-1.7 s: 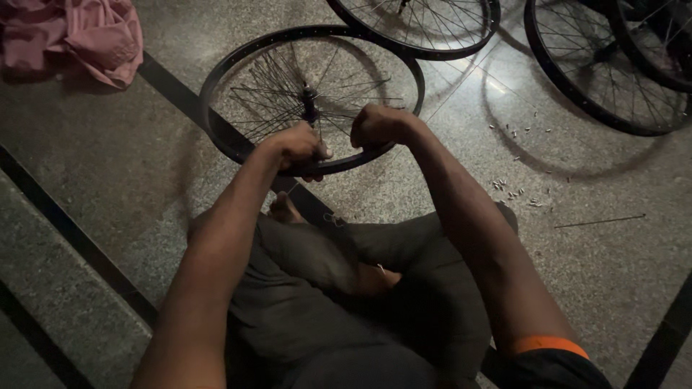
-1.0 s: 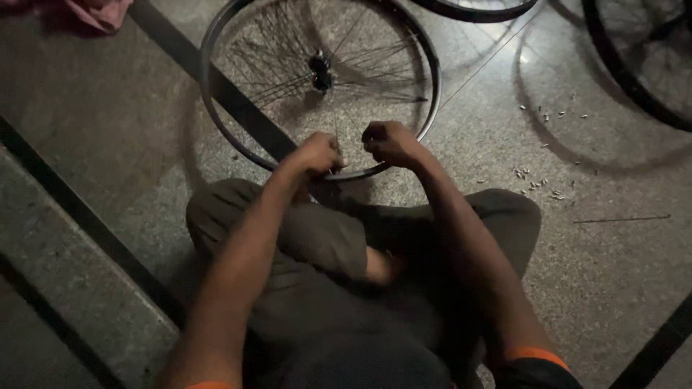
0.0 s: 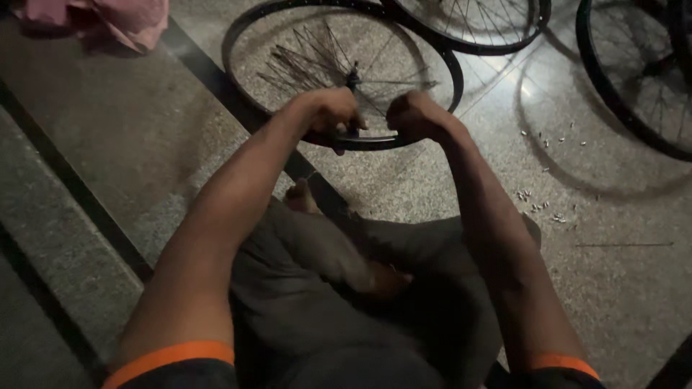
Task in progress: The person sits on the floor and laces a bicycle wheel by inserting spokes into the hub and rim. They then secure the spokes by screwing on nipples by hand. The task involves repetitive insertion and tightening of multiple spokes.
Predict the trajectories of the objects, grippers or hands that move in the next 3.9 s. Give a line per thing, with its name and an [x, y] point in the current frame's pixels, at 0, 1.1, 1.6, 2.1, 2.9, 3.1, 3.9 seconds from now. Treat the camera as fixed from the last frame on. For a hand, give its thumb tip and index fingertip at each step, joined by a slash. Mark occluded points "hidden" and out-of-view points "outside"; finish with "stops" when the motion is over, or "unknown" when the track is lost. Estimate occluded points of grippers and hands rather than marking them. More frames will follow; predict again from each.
partly laced black bicycle wheel: [346, 76] [346, 76] [344, 101] [343, 102] [348, 98] [352, 91] [346, 103]
left hand: [353, 124]/[358, 126] [366, 112]/[361, 123] [370, 183]/[359, 179] [366, 205]/[359, 198] [341, 148]/[338, 136] [342, 132]/[339, 127] [341, 199]/[345, 184]
right hand: [394, 128]/[396, 125] [396, 127]/[390, 120] [360, 142]/[366, 150] [361, 147]/[366, 156] [378, 135]/[380, 138] [380, 126]/[383, 132] [368, 138]/[380, 149]

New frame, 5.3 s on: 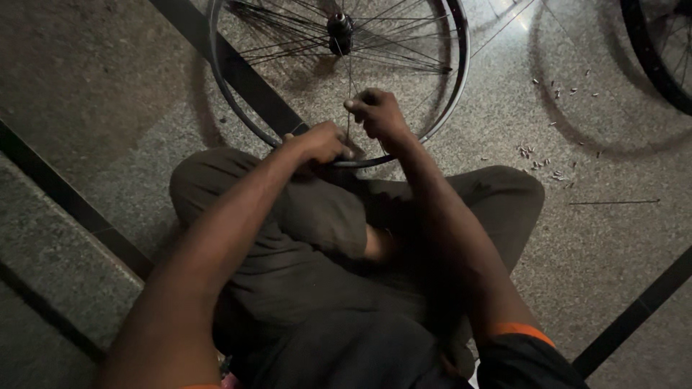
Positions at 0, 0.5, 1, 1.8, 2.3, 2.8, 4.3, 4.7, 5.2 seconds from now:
left hand: [343, 155]/[343, 150] [349, 159]/[340, 155] [345, 160]/[337, 155] [347, 160]/[338, 154] [344, 158]/[336, 151] [344, 152]/[335, 147] [358, 88]/[359, 88] stops
right hand: [349, 104]/[353, 110] [382, 142]/[377, 134] [384, 142]/[380, 137] [383, 142]/[379, 139] [382, 145]/[378, 140] [383, 148]/[376, 142] [377, 143]/[373, 133] [375, 139]/[366, 131] [373, 140]/[367, 137]

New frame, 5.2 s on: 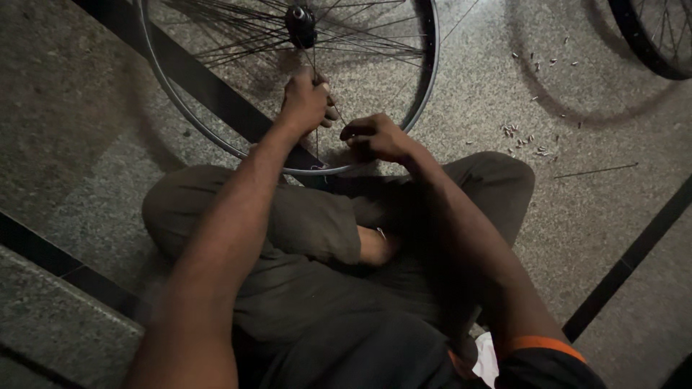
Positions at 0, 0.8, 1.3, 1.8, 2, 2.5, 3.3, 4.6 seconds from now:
partly laced black bicycle wheel: [296, 31] [296, 31] [299, 34] [296, 43] [281, 51] [275, 44] [280, 37] [268, 15]
handful of silver spoke nipples: [522, 140] [522, 140] [522, 140] [522, 140] [522, 140] [522, 140] [530, 153] [519, 63]
left hand: [327, 84]/[325, 84] [325, 85]/[325, 85] [327, 90]/[326, 89] [324, 156]/[315, 157] [330, 150]/[320, 150] [332, 139]/[317, 138] [337, 142]/[321, 141] [327, 131]/[310, 133]
right hand: [350, 143]/[343, 139] [348, 148]/[342, 140] [350, 148]/[342, 143] [357, 149]/[354, 139] [358, 136]/[355, 126] [360, 126]/[355, 120] [527, 152]/[550, 147] [498, 63]/[511, 38]

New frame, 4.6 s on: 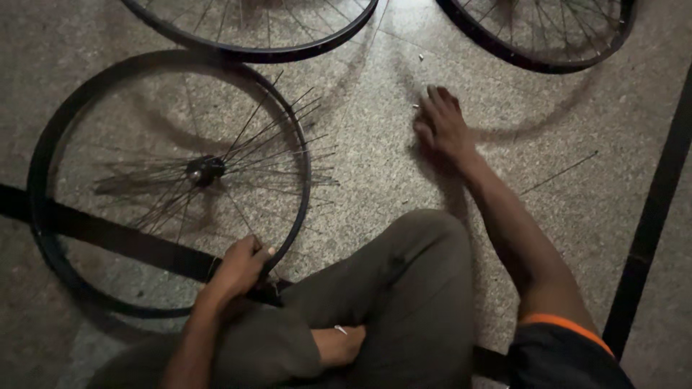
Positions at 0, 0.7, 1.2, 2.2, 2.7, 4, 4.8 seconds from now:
partly laced black bicycle wheel: [184, 176] [196, 178] [191, 181] [203, 185] [202, 183] [204, 193] [206, 190]
handful of silver spoke nipples: [434, 125] [445, 126] [423, 87] [436, 131] [393, 210] [326, 280] [323, 280]
left hand: [271, 250]/[258, 254] [270, 249]/[259, 252] [272, 254]/[262, 261] [286, 242]/[281, 247] [284, 239]/[280, 242] [298, 258]/[292, 249] [301, 254]/[295, 242]
right hand: [417, 127]/[421, 101] [394, 164]/[399, 135] [399, 78]/[418, 50] [428, 139]/[428, 130] [387, 187]/[382, 177] [317, 262]/[314, 261] [316, 264]/[312, 256]

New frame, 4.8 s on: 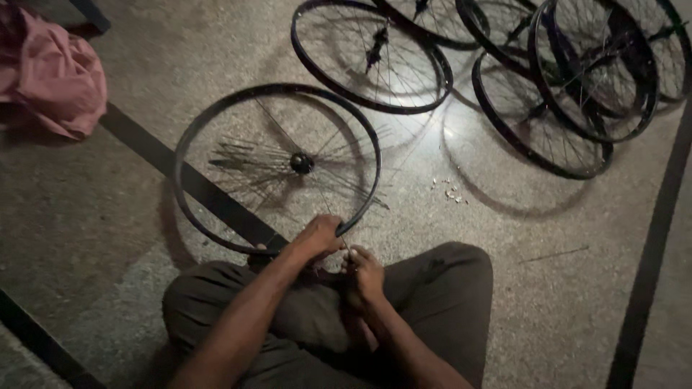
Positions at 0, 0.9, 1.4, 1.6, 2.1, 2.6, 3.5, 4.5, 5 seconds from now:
handful of silver spoke nipples: [355, 268] [356, 264] [357, 261] [359, 262] [401, 233] [398, 232] [352, 261] [356, 259] [355, 256]
left hand: [343, 240]/[339, 230] [342, 238]/[337, 229] [343, 238]/[339, 226] [345, 238]/[338, 227] [340, 241]/[337, 213] [370, 214]/[360, 196] [340, 231]/[331, 223] stops
right hand: [353, 252]/[349, 246] [359, 246]/[354, 245] [354, 244]/[352, 240] [358, 243]/[353, 243] [407, 221]/[406, 213] [404, 213]/[401, 213] [350, 247]/[351, 243] stops

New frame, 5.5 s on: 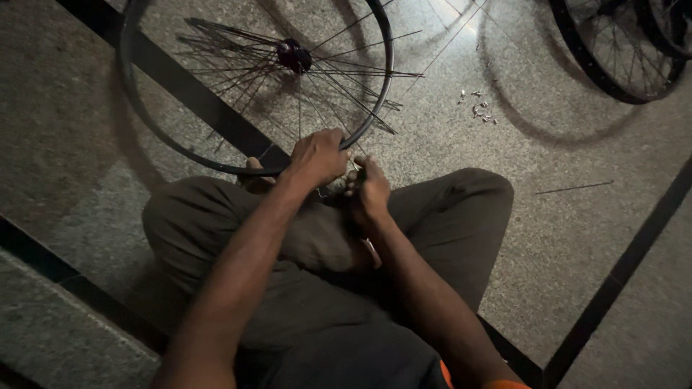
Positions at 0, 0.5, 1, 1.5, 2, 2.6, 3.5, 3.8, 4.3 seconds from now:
handful of silver spoke nipples: [360, 180] [359, 179] [360, 185] [389, 173] [366, 54] [356, 129] [345, 75] [347, 83] [351, 76]
left hand: [348, 152]/[340, 143] [348, 153]/[339, 145] [349, 154]/[341, 147] [333, 173]/[327, 168] [338, 125]/[315, 106] [310, 85]/[310, 80] [305, 88]/[296, 71] [306, 87]/[299, 73] [309, 88]/[307, 82]
right hand: [370, 160]/[355, 162] [364, 157]/[352, 158] [363, 163]/[362, 157] [389, 151]/[385, 152] [344, 44]/[345, 23] [334, 119]/[338, 121] [328, 65]/[327, 65] [324, 74]/[327, 75] [326, 58]/[338, 58]

